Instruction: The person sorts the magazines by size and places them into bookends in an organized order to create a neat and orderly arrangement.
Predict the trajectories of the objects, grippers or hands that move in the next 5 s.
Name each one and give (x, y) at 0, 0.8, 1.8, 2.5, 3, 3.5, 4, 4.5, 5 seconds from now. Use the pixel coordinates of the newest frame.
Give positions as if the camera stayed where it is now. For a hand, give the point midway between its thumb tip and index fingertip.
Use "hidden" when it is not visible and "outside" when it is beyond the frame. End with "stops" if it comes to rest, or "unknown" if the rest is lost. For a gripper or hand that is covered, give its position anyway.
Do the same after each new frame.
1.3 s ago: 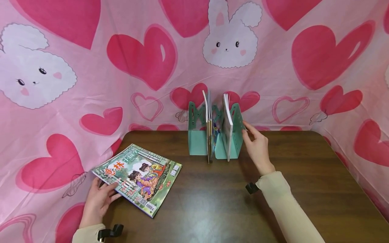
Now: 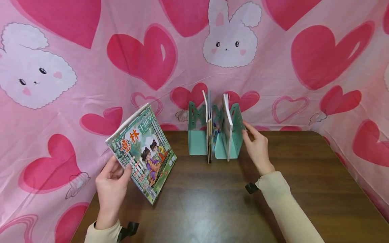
green illustrated magazine: (143, 153) (163, 150) (185, 136) (192, 125) (193, 126) (193, 136) (190, 149) (179, 152) (179, 142)
left hand: (124, 158) (144, 159) (171, 143) (183, 130) (185, 133) (182, 147) (175, 166) (161, 165) (162, 153)

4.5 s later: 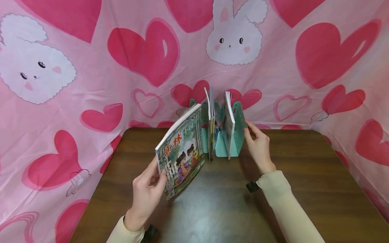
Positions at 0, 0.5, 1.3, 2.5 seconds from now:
green illustrated magazine: (182, 150) (182, 140) (185, 127) (190, 115)
left hand: (163, 163) (164, 151) (172, 139) (184, 129)

